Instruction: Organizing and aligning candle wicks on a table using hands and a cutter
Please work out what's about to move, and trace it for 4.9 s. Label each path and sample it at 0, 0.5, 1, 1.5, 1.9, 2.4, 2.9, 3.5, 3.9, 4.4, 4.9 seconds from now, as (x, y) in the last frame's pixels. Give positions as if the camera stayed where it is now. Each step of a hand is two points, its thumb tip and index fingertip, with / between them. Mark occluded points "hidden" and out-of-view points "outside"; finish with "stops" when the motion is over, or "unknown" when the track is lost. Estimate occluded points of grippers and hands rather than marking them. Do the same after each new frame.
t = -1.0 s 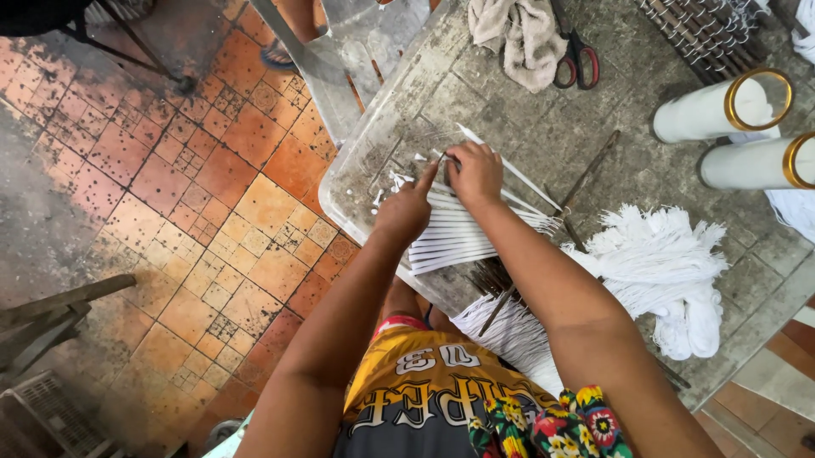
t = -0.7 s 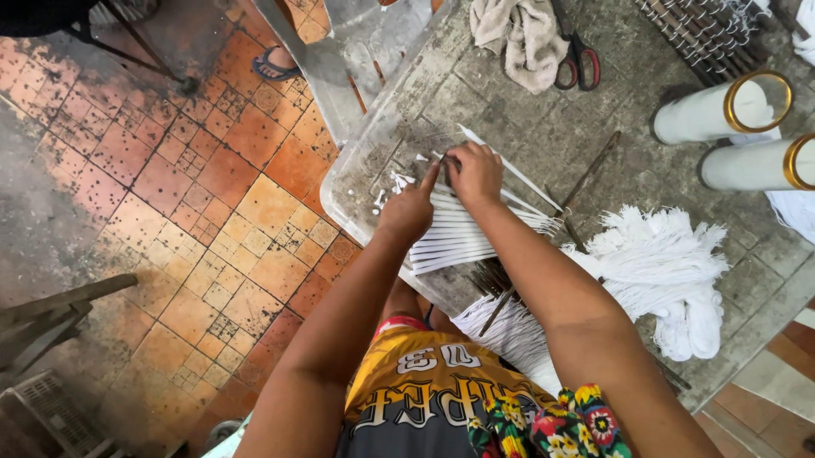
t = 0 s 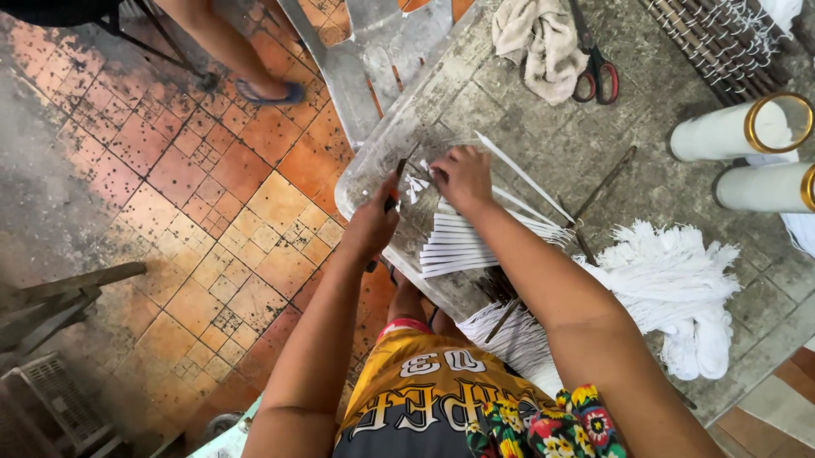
orange and black utility knife: (387, 210) (426, 188) (439, 179) (445, 181) (438, 188) (397, 267) (500, 315) (535, 320) (618, 326) stops
left hand: (395, 214)/(398, 176) (427, 200)/(439, 166) (438, 193)/(451, 159) (443, 191)/(458, 156) (437, 208)/(450, 171) (398, 262)/(395, 241) (493, 328)/(495, 286) (386, 232)/(385, 211) (423, 201)/(436, 177) (351, 188)/(344, 158) (316, 154)/(341, 154)
right hand: (434, 174)/(432, 168) (477, 159)/(479, 147) (467, 159)/(467, 147) (468, 156)/(468, 148) (469, 161)/(470, 152) (452, 293)/(455, 292) (495, 330)/(496, 314) (536, 317)/(526, 312) (601, 338)/(620, 320) (533, 282)/(549, 263) (374, 198)/(397, 168)

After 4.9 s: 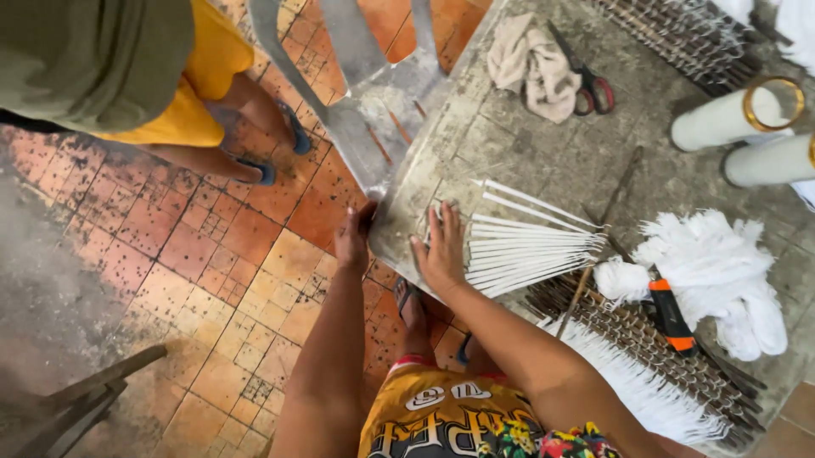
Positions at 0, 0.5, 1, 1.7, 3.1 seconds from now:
small white wax trimmings: (430, 224) (375, 199) (374, 204) (373, 211) (335, 264)
left hand: (351, 206)/(373, 202) (362, 189)/(383, 188) (362, 189)/(383, 192) (364, 202)/(376, 203) (325, 236)/(335, 243)
right hand: (412, 238)/(431, 206) (368, 219)/(362, 202) (349, 215)/(350, 190) (363, 180)/(354, 165) (525, 285)/(529, 270)

